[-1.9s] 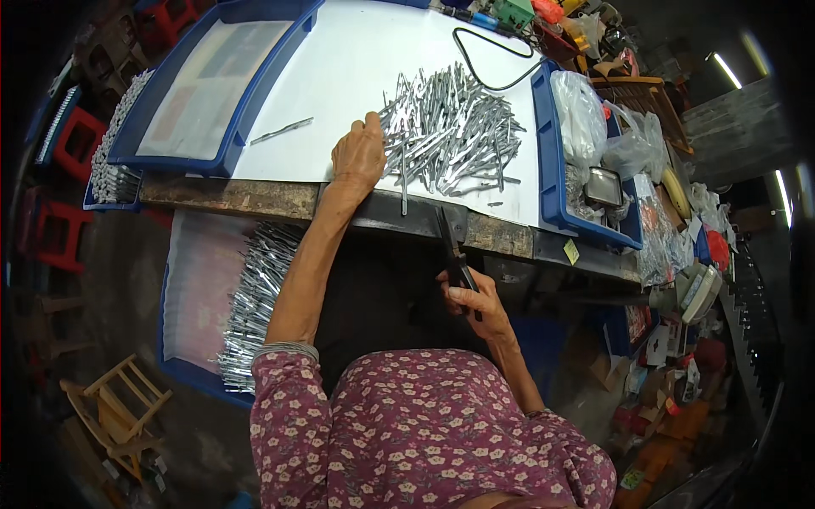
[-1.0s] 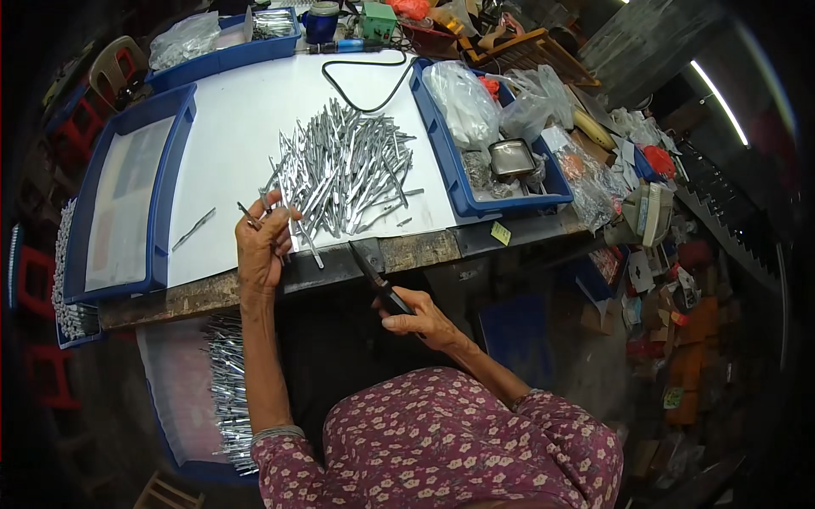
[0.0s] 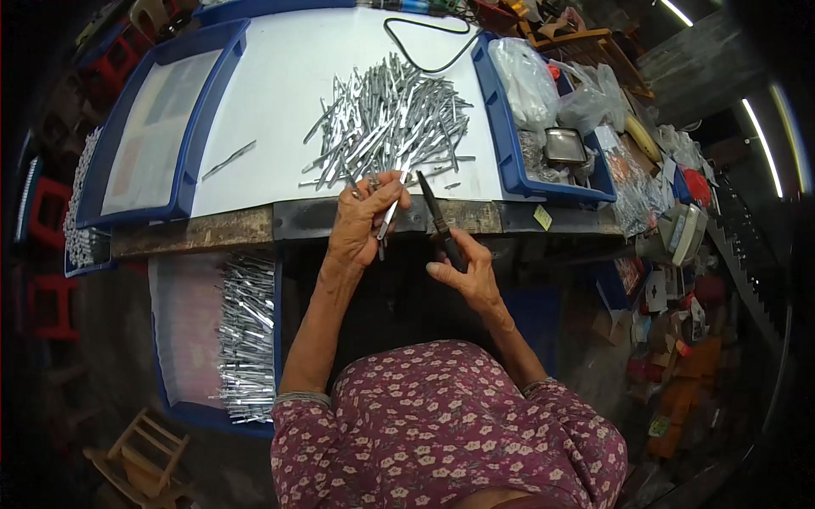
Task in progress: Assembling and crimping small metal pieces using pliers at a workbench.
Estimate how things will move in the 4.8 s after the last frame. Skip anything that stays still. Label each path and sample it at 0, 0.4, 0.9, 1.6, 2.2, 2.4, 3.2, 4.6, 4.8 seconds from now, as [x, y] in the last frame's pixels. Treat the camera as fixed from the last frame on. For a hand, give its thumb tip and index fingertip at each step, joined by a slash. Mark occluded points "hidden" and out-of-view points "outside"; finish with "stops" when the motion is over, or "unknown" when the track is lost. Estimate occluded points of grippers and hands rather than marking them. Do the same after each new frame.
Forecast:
black-handled pliers: [443, 229] [441, 226] [433, 235] [443, 252] [424, 264] [423, 266] [420, 266] [452, 211] [443, 210]
bunch of thin metal strips: [386, 216] [391, 218] [385, 232] [395, 243] [245, 132] [238, 133] [235, 151] stops
left hand: [395, 185]/[397, 177] [392, 191]/[395, 187] [383, 196]/[385, 193] [405, 220]/[411, 201] [258, 120]/[265, 116] [255, 126]/[257, 121] [309, 128]/[312, 117] [409, 206]/[416, 198] [409, 208]/[416, 201]
right hand: [429, 268]/[434, 244] [432, 256]/[449, 224] [435, 259]/[451, 229] [461, 299]/[436, 279] [434, 291]/[416, 280] [432, 295]/[416, 284] [430, 298]/[414, 287] [443, 242]/[455, 213] [443, 239]/[454, 210]

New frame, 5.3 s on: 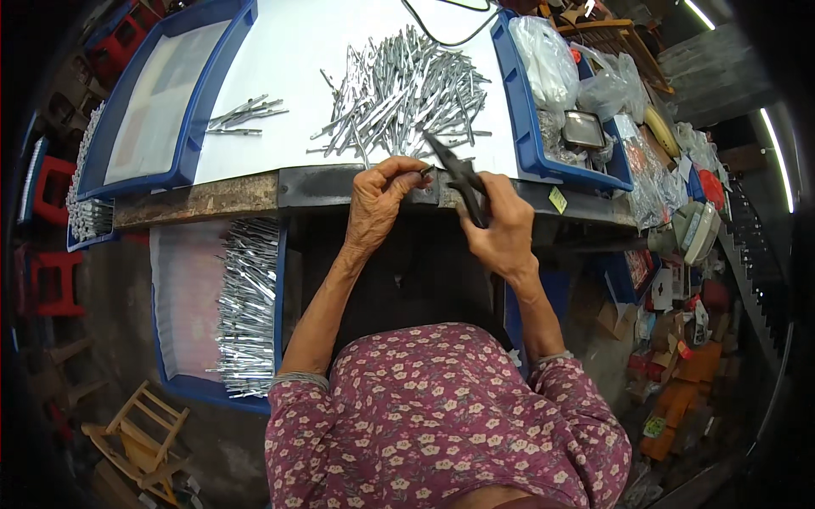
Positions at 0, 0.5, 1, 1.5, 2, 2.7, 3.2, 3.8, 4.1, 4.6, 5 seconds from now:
black-handled pliers: [461, 177] [460, 210] [457, 219] [447, 239] [425, 250] [421, 256] [445, 214] [446, 216] [447, 230] [440, 235] [431, 245]
bunch of thin metal strips: [424, 172] [414, 193] [414, 206] [413, 193] hidden hidden [397, 190] [405, 200] [409, 180] [352, 132] [354, 129]
left hand: [420, 177]/[426, 171] [401, 165]/[409, 160] [405, 183]/[413, 178] [407, 187]/[410, 182] [356, 134]/[348, 131] [360, 135]/[352, 124] [395, 160]/[403, 158] [403, 172]/[409, 169] [418, 178]/[416, 178] [368, 128]/[371, 135] [346, 107]/[339, 104]
right hand: [464, 202]/[478, 177] [459, 231]/[477, 200] [459, 239]/[473, 211] [445, 283]/[438, 261] [422, 288]/[418, 265] [418, 296]/[421, 259] [436, 245]/[460, 211] [442, 240]/[462, 214] [442, 271]/[442, 243] [448, 271]/[431, 256] [428, 281]/[422, 262]

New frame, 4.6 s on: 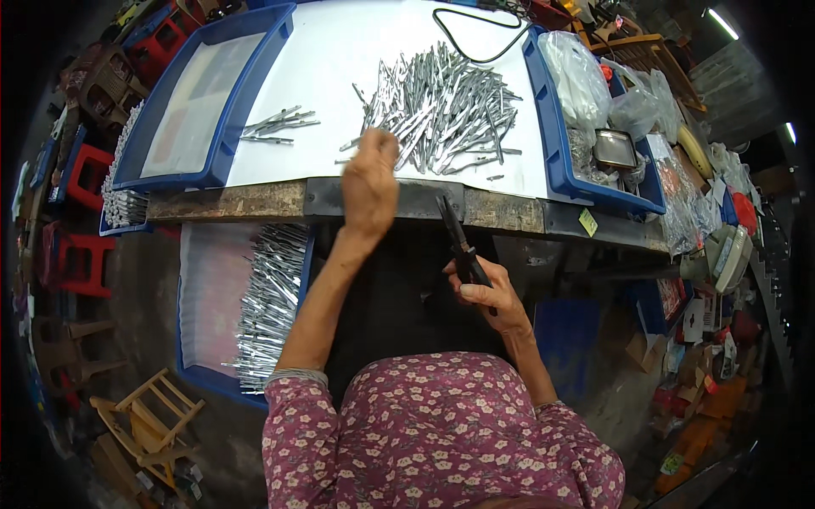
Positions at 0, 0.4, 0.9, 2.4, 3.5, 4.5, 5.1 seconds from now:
black-handled pliers: [462, 252] [454, 263] [467, 253] [468, 249] [458, 254] [490, 232] [468, 181]
bunch of thin metal strips: [378, 145] [381, 143] [384, 140] [404, 158] [374, 117] [406, 177] [415, 180]
left hand: [393, 142]/[397, 149] [377, 122]/[370, 118] [396, 137]/[392, 129] [414, 157]/[416, 158] [384, 124]/[381, 121] [425, 178]/[424, 174] [434, 186]/[434, 184]
right hand: [467, 289]/[453, 274] [447, 299]/[445, 279] [451, 289]/[458, 264] [471, 283]/[454, 265] [454, 293]/[451, 274] [471, 267]/[482, 242] [469, 212]/[485, 181]

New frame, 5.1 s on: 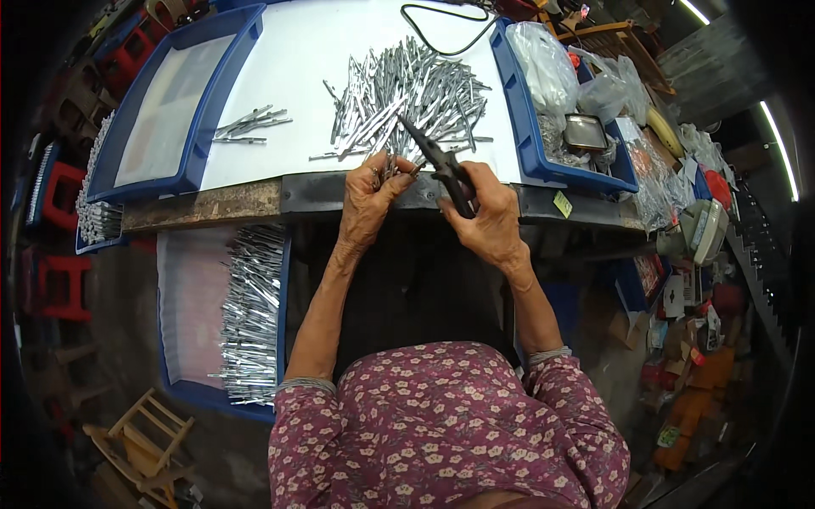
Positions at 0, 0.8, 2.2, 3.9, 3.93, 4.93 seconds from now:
black-handled pliers: [444, 168] [462, 181] [453, 228] [451, 246] [451, 246] [452, 257]
bunch of thin metal strips: [391, 171] [386, 169] [433, 199] [453, 215] [452, 215] [314, 157]
left hand: [410, 175]/[410, 174] [406, 170]/[406, 165] [407, 191]/[412, 184] [414, 206]/[420, 190] [413, 207]/[421, 191] [339, 137]/[340, 133]
right hand: [446, 199]/[461, 168] [453, 216]/[473, 183] [459, 248]/[478, 218] [449, 289]/[446, 272] [451, 290]/[446, 275] [463, 284]/[440, 278]

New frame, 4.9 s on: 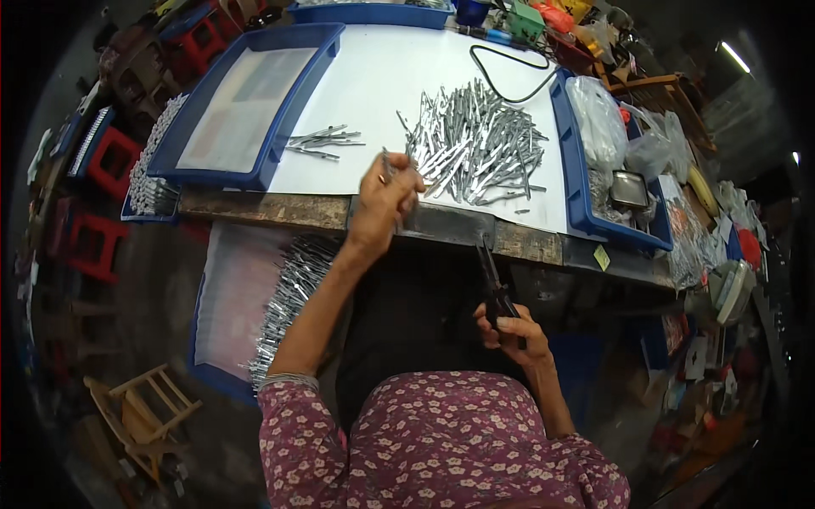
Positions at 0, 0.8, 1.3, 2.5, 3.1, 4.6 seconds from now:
black-handled pliers: [497, 295] [466, 308] [465, 312] [513, 245] [507, 220] [504, 268]
bunch of thin metal strips: [400, 188] [331, 131] [322, 136] stops
bunch of thin metal strips: hidden hidden hidden [477, 199] [483, 217] [474, 251]
left hand: [413, 170]/[413, 167] [325, 132]/[339, 122] [423, 172]/[419, 165] [474, 210]/[476, 204] [478, 224]/[481, 218] [470, 226]/[478, 227]
right hand: [503, 322]/[482, 314] [473, 339]/[461, 330] [469, 342]/[457, 331] [495, 276]/[509, 254] [502, 249]/[518, 222] [500, 289]/[520, 264]

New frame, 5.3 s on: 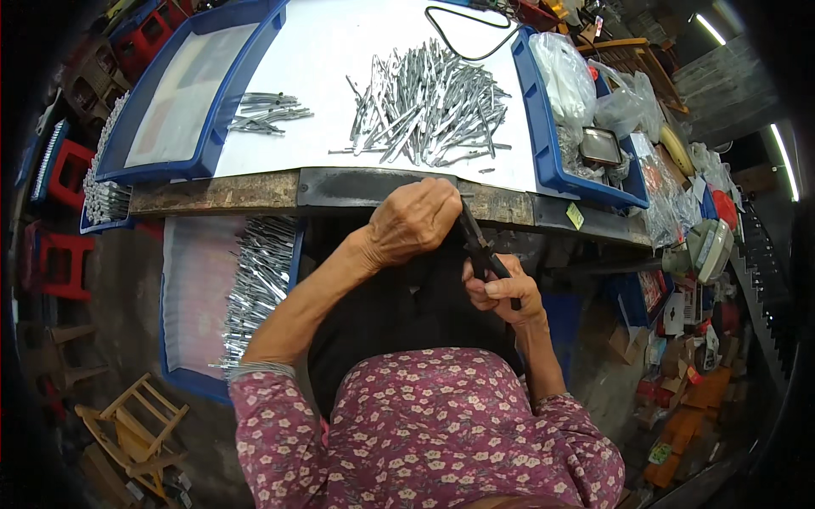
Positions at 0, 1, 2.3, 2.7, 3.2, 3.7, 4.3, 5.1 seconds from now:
black-handled pliers: [479, 249] [460, 249] [472, 185] [472, 186] [480, 225] [476, 232] [480, 253] [459, 257]
bunch of thin metal strips: [461, 197] hidden [435, 181] [435, 180] [431, 205] [437, 214] [459, 212] hidden
left hand: [444, 204]/[454, 196] [382, 116]/[390, 102] [438, 185]/[441, 180] [442, 182]/[444, 176] [432, 179]/[439, 178] [438, 190]/[444, 186] [441, 208]/[458, 194] [414, 110]/[402, 109]
right hand: [489, 289]/[471, 275] [461, 284]/[447, 272] [467, 214]/[483, 189] [475, 210]/[490, 190] [471, 249]/[494, 223] [469, 254]/[489, 231] [484, 291]/[467, 279] [463, 290]/[443, 278]

